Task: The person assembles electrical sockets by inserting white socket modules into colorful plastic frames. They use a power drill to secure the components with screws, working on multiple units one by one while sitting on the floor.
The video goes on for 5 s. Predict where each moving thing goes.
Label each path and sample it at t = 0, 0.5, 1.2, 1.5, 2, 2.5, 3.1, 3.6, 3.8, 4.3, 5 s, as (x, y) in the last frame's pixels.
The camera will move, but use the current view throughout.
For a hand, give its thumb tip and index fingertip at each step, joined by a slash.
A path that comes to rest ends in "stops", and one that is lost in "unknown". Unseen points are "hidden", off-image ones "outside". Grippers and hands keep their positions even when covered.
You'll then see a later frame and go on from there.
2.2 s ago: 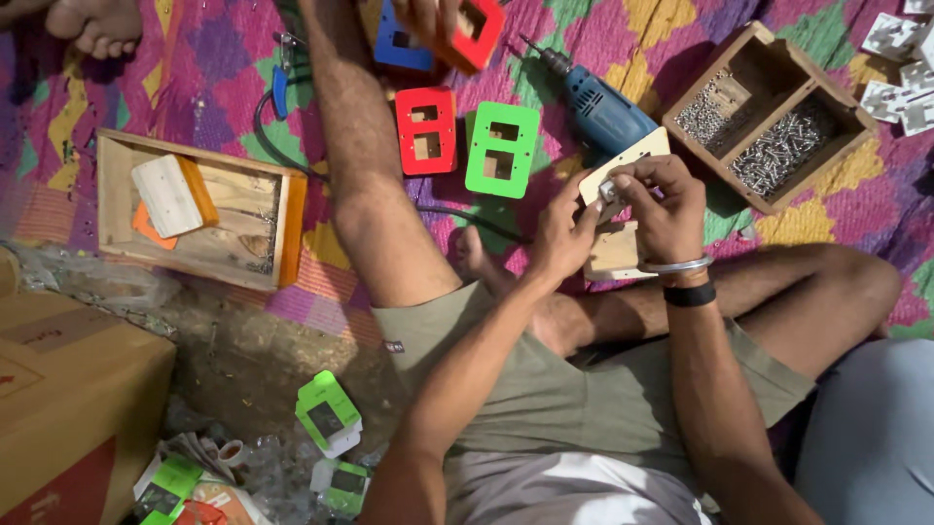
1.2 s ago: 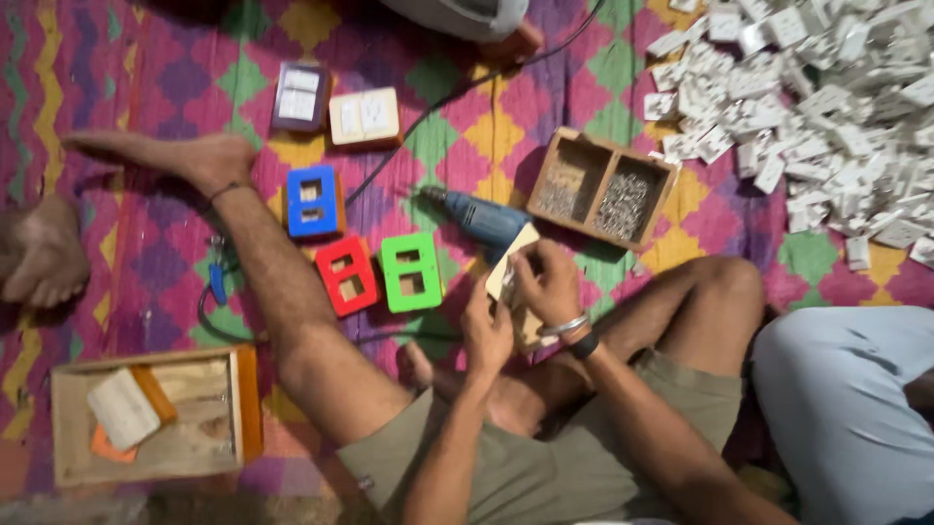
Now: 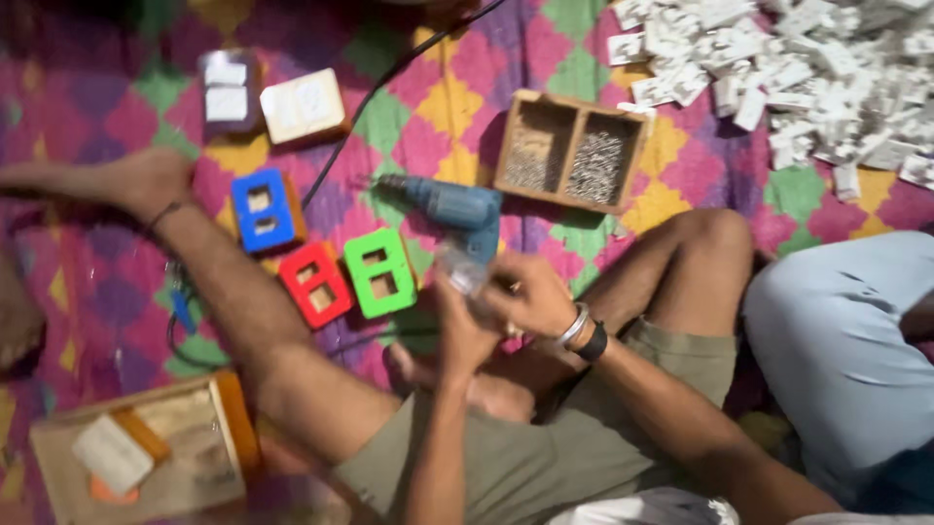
light blue faceplate with cream back: (464, 273) (480, 271) (485, 267) (492, 272) (503, 274) (480, 283) (481, 292) (479, 293) (484, 280) (480, 292) (478, 284)
white switch module: hidden hidden hidden hidden (714, 35) (504, 255) (486, 303) (489, 300) (506, 268) (495, 291) (489, 283)
left hand: (504, 296)/(460, 263) (519, 282)/(463, 246) (522, 276)/(468, 239) (524, 282)/(474, 242) (524, 287)/(474, 239) (467, 312)/(442, 262) (465, 320)/(450, 268) (471, 312)/(453, 258) (477, 326)/(451, 266) (470, 322)/(446, 268) (474, 317)/(440, 266)
right hand: (486, 291)/(492, 283) (716, 46)/(717, 23) unknown

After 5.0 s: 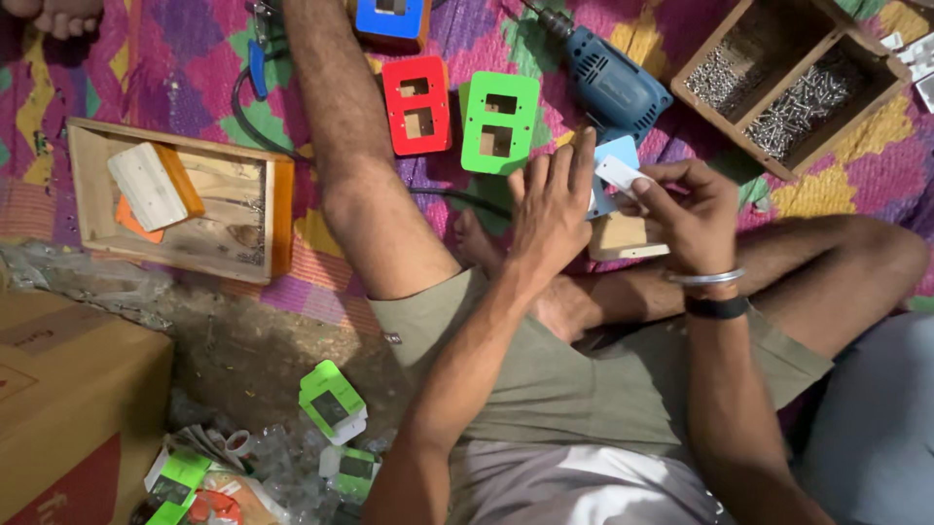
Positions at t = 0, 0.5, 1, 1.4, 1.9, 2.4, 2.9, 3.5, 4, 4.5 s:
light blue faceplate with cream back: (613, 172) (612, 168) (650, 149) (622, 171) (621, 183) (618, 184) (617, 181) (619, 185) stops
white switch module: (623, 176) (613, 165) (646, 143) (620, 165) (618, 179) (616, 179) (616, 178) (618, 182) stops
left hand: (582, 207)/(585, 130) (592, 196)/(584, 129) (619, 184)/(622, 106) (617, 204)/(597, 125) (617, 210)/(598, 135) (619, 213)/(598, 137) (617, 215)/(596, 136) (620, 215)/(599, 139) (620, 218)/(598, 141) (620, 223)/(602, 147)
right hand: (639, 184)/(642, 171) (627, 184)/(634, 184) (665, 168)/(673, 156) (805, 113)/(821, 96) (829, 107)/(835, 97) (797, 119)/(802, 115) (854, 92)/(837, 99) (708, 87)/(717, 91) (714, 89)/(730, 86) (710, 219)/(721, 215)

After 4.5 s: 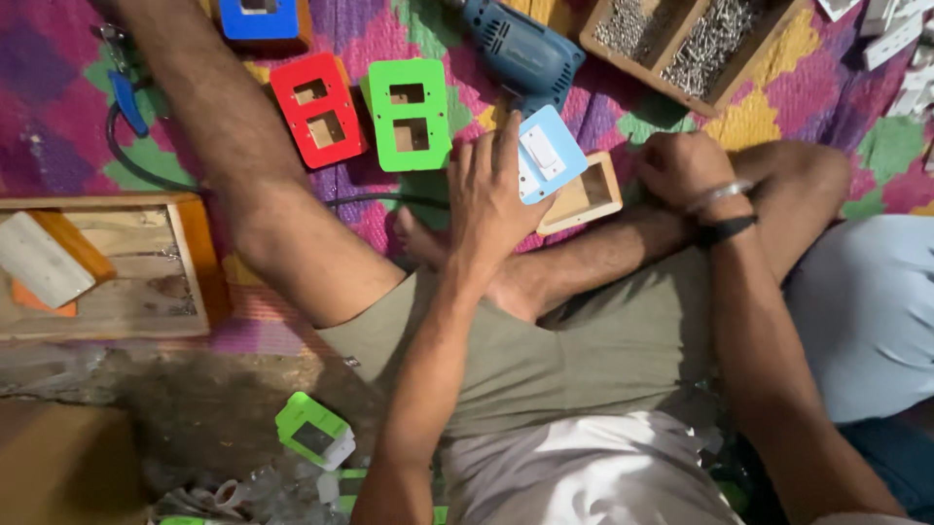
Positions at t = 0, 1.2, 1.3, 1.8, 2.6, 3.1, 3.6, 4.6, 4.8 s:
left hand: (551, 188)/(512, 114) (551, 195)/(512, 118) (550, 197)/(512, 120) (554, 192)/(513, 117) (555, 194)/(521, 115) (536, 191)/(518, 119) (527, 191)/(523, 120) (553, 184)/(521, 110) (551, 182)/(514, 110)
right hand: (641, 161)/(650, 154) (662, 199)/(661, 167) (673, 198)/(665, 161) (684, 141)/(684, 115) (687, 66)/(685, 51) (627, 146)/(629, 145) (564, 186)/(566, 179) (639, 143)/(645, 136) (656, 150)/(670, 139)

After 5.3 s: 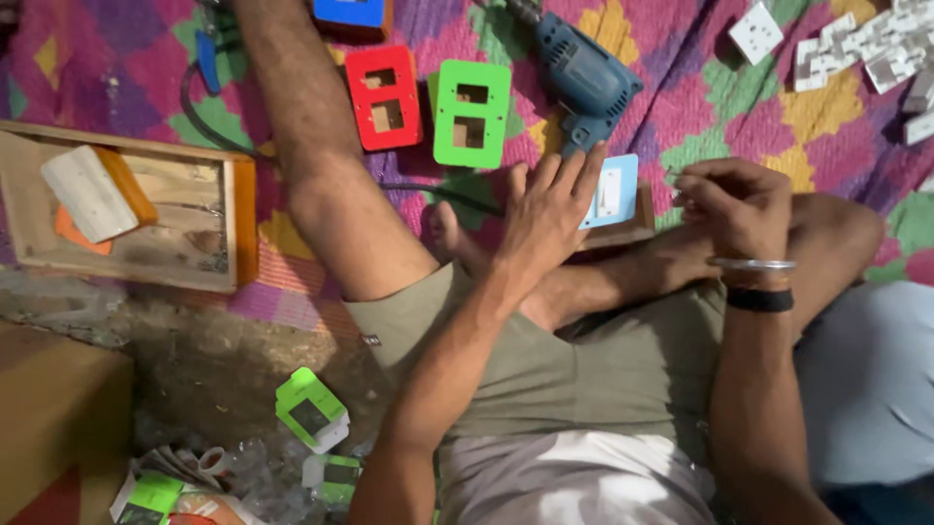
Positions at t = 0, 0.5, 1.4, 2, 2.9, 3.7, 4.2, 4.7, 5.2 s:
light blue faceplate with cream back: (609, 191) (615, 187) (626, 182) (583, 158) (592, 161) (582, 161) (590, 166) (585, 166) (582, 169)
white switch module: (609, 190) (610, 190) (628, 175) (595, 142) (602, 148) (592, 146) (601, 152) (595, 150) (592, 152)
left hand: (584, 211)/(595, 138) (574, 212)/(601, 147) (617, 214)/(622, 175) (546, 154)/(563, 125) (559, 154)/(575, 131) (551, 153)/(566, 132) (563, 159)/(575, 136) (554, 156)/(568, 137) (549, 155)/(570, 141)
right hand: (684, 180)/(683, 175) (626, 183)/(637, 176) (688, 150)/(676, 150) (681, 180)/(685, 180) (624, 161)/(627, 161) (627, 159)/(620, 165) (626, 156)/(618, 165) (618, 161)/(625, 164) (612, 157)/(624, 168)

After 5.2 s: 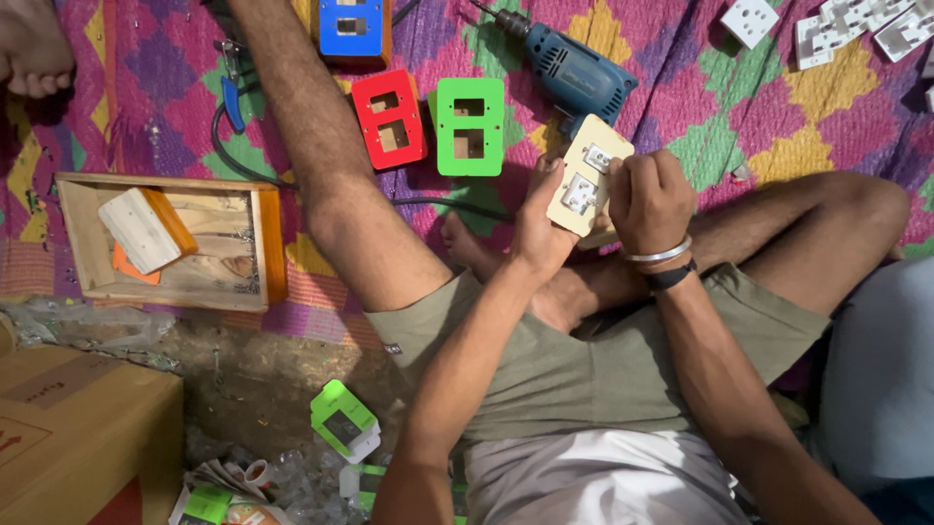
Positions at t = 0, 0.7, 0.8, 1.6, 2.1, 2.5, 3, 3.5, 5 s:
light blue faceplate with cream back: (588, 175) (588, 169) (586, 170) (583, 167) (571, 156) (552, 152) (590, 176) (598, 188) (610, 182)
white switch module: (597, 157) (596, 151) (595, 153) (590, 146) (578, 139) (560, 134) (602, 164) hidden hidden
left hand: (554, 164)/(575, 149) (548, 159)/(579, 149) (549, 160)/(576, 149) (535, 156)/(579, 142) (536, 152)/(561, 131) (539, 169)/(542, 141) (572, 174)/(585, 161) (589, 177)/(598, 166) (598, 180)/(602, 172)
right hand: (617, 160)/(630, 170) (624, 168)/(631, 162) (617, 171)/(626, 163) (622, 199)/(617, 170) (685, 161)/(688, 152) (692, 166)/(699, 159) (641, 164)/(642, 159) (624, 176)/(626, 167) (631, 152)/(638, 159)

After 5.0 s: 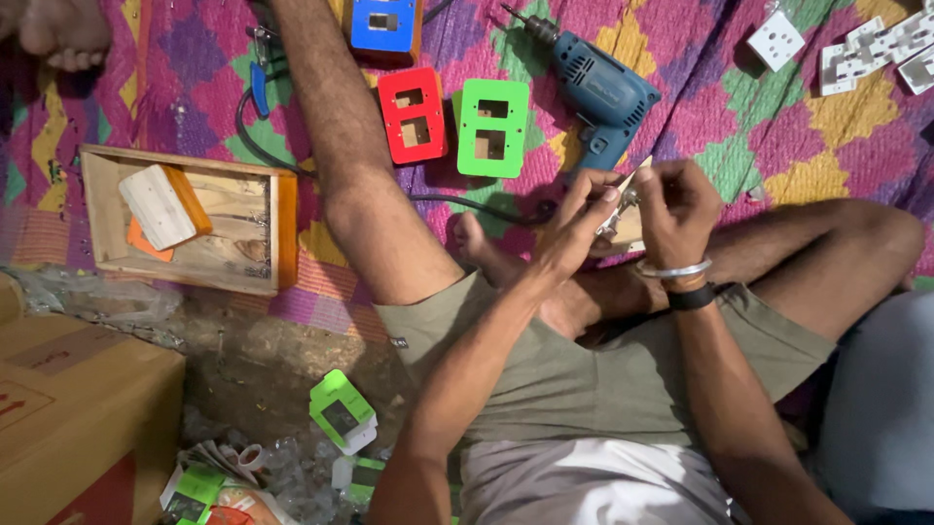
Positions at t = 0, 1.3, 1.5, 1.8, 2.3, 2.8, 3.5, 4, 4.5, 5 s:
light blue faceplate with cream back: (623, 194) (625, 193) (625, 190) (628, 184) (488, 167) (488, 151) (622, 52) (607, 68) stops
teal power drill: (603, 86) (603, 86) (603, 86) (603, 86) (620, 75) (665, 70) (830, 220) (796, 199) (806, 192) (807, 194)
left hand: (611, 191)/(616, 184) (618, 197)/(624, 185) (618, 199)/(623, 186) (612, 199)/(620, 177) (452, 200)/(490, 118) (511, 169)/(491, 107) (607, 57)/(627, 4) (592, 76)/(596, 39) (590, 80)/(595, 43) (587, 81)/(593, 45)
right hand: (647, 165)/(653, 173) (635, 187)/(651, 182) (633, 188)/(654, 181) (675, 163)/(681, 163) (601, 118)/(617, 100) (620, 91)/(590, 86) (687, 245)/(723, 186) (666, 243)/(685, 184) (674, 239)/(679, 188) (676, 239)/(679, 187)

